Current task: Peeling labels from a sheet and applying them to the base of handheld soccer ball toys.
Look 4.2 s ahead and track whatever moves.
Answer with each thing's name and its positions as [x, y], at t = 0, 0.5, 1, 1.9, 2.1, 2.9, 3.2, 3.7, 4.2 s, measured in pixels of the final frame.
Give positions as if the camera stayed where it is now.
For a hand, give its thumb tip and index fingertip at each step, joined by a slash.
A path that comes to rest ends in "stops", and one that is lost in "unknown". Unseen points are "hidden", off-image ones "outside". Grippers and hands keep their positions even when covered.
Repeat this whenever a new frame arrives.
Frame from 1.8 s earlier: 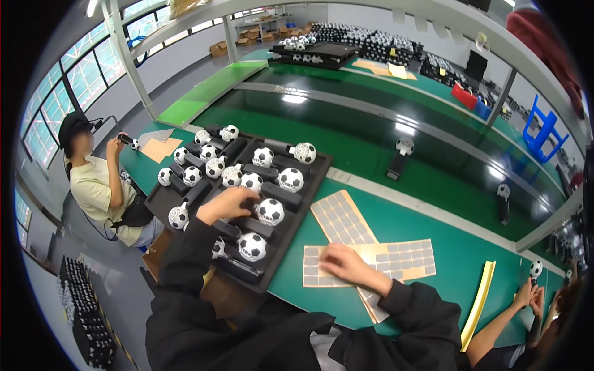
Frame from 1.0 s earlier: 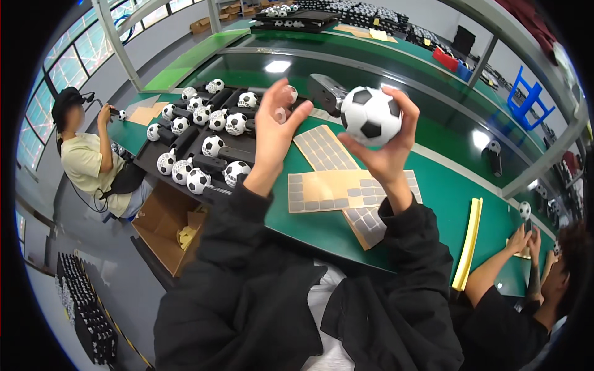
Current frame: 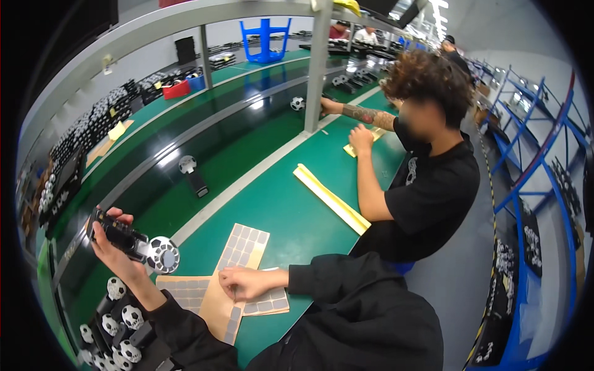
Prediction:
soccer ball toy with black handle: [135, 243] [138, 206] [154, 186] [176, 225] [178, 225] [183, 230] [171, 235] [156, 194] [144, 209]
small gray label: hidden [165, 184] [170, 176] [166, 219] [167, 220] [167, 226] [163, 234] [175, 182] hidden
left hand: [96, 220]/[99, 204] [165, 221]/[169, 190] [185, 211]/[167, 181] [188, 236]/[166, 198] [189, 238]/[166, 199] [184, 238]/[164, 203] [175, 242]/[159, 210] [187, 190]/[170, 176] [160, 215]/[155, 209]
right hand: [237, 297]/[236, 295] [165, 187]/[160, 185] [174, 173]/[179, 172] [164, 216]/[173, 211] [166, 218]/[173, 212] [163, 223]/[174, 219] [161, 214]/[168, 196] [171, 170]/[174, 163] [162, 181]/[164, 181]

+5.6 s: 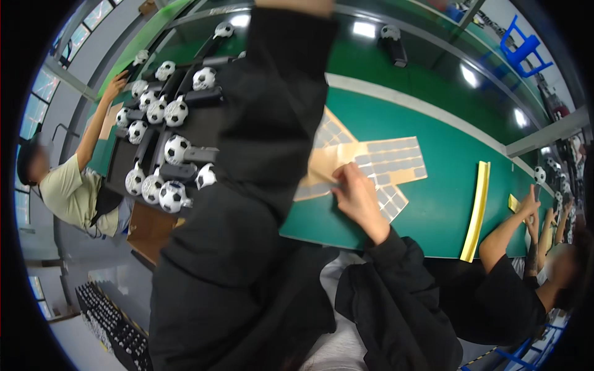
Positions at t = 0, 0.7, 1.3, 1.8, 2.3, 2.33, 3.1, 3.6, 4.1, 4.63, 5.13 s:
soccer ball toy with black handle: hidden [367, 27] [407, 55] [403, 77] [404, 91] [403, 91] [405, 95] [520, 84] [380, 41] [403, 59] [403, 59]
small gray label: hidden [416, 112] [459, 51] [445, 74] [435, 79] [434, 78] [432, 80] [407, 56] hidden hidden hidden
left hand: outside [403, 23]/[398, 11] [429, 84]/[430, 37] [436, 106]/[435, 50] [432, 108]/[436, 55] [431, 108]/[436, 55] [428, 107]/[433, 57] [413, 83]/[417, 52] [360, 65]/[366, 55] [346, 48]/[347, 41] [268, 15]/outside
right hand: [339, 189]/[339, 177] [420, 117]/[429, 111] [460, 51]/[464, 54] [452, 68]/[456, 75] [443, 73]/[450, 79] [443, 73]/[450, 79] [427, 74]/[458, 79] [433, 85]/[439, 92] outside unknown

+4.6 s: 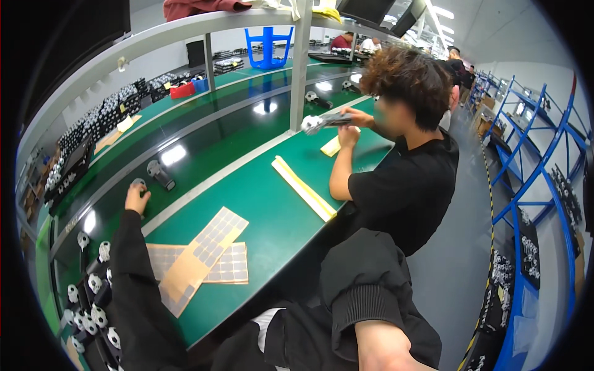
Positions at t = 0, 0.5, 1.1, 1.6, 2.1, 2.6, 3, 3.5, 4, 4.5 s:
soccer ball toy with black handle: [112, 287] [112, 287] [112, 287] [112, 287] [120, 290] [106, 252] [128, 185] [128, 204] [133, 200] [137, 193]
small gray label: hidden hidden hidden hidden hidden hidden hidden hidden [168, 193] [154, 165]
left hand: [147, 196]/[144, 191] [90, 218]/[86, 206] [94, 289]/[89, 293] [103, 290]/[97, 301] [106, 288]/[103, 294] [100, 233]/[99, 226] [122, 214]/[122, 208] [136, 193]/[137, 189] [144, 182]/[144, 167] [158, 188]/[147, 165]

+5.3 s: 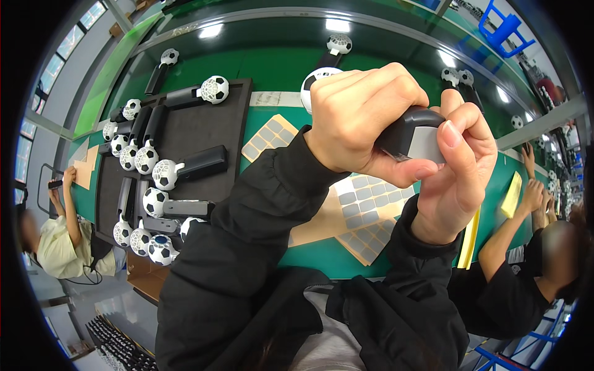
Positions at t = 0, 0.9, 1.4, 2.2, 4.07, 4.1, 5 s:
soccer ball toy with black handle: [390, 127] [388, 109] [343, 54] [361, 47] stops
soccer ball toy with black handle: [187, 168] [187, 168] [187, 168] [187, 168] [288, 23] [292, 27] [405, 95]
small gray label: [427, 145] [402, 113] [335, 49] hidden hidden hidden hidden
left hand: [428, 167]/[415, 101] [409, 132]/[404, 90] [340, 60]/[334, 49] [190, 141]/[183, 125] [326, 12]/outside [330, 19]/[308, 0] [423, 143]/[428, 71]
right hand: [438, 132]/[444, 140] [425, 109]/[451, 97] [457, 98]/[463, 92] [291, 240]/[290, 227] [342, 211]/[347, 206] [362, 175]/[372, 168] [474, 106]/[476, 109]

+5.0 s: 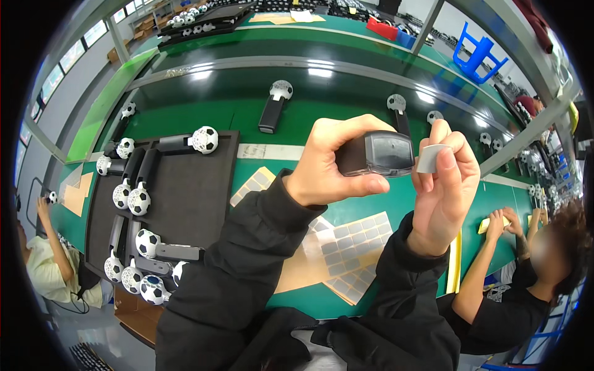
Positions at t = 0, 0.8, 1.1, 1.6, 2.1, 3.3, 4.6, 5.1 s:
soccer ball toy with black handle: [373, 155] [374, 178] [374, 177] [376, 178] [369, 173] [380, 159] [339, 136] [339, 136]
small gray label: [432, 159] [404, 183] [403, 183] [401, 184] [383, 177] [391, 159] hidden hidden
left hand: [391, 194]/[396, 127] [393, 219]/[398, 148] [393, 219]/[396, 147] [390, 214]/[394, 144] [382, 210]/[389, 152] [398, 196]/[398, 135] [181, 124]/[165, 131] [163, 115]/[155, 125]
right hand: [434, 156]/[437, 157] [402, 179]/[414, 181] [406, 180]/[414, 187] [400, 184]/[420, 168] [411, 162]/[421, 139] [392, 369]/[403, 360] [264, 263]/[258, 252] [258, 265]/[251, 256]

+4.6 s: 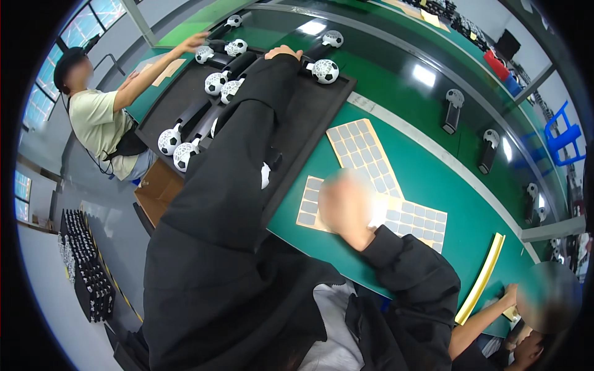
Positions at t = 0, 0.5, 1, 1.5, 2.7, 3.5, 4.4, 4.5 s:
soccer ball toy with black handle: [311, 68] [299, 69] [335, 79] hidden [468, 124] [464, 138] stops
small gray label: hidden hidden hidden [309, 190] [516, 119] [500, 136] stops
left hand: [302, 52]/[283, 51] [287, 37]/[275, 43] [355, 48]/[346, 44] [403, 3]/[394, 20] [496, 85]/[504, 102] [494, 171]/[500, 113] [488, 173]/[495, 118] [488, 174]/[494, 118]
right hand: [328, 197]/[329, 184] [322, 195]/[321, 183] [319, 194]/[320, 185] [316, 197]/[313, 187] [516, 114]/[518, 108] [507, 136]/[511, 141] stops

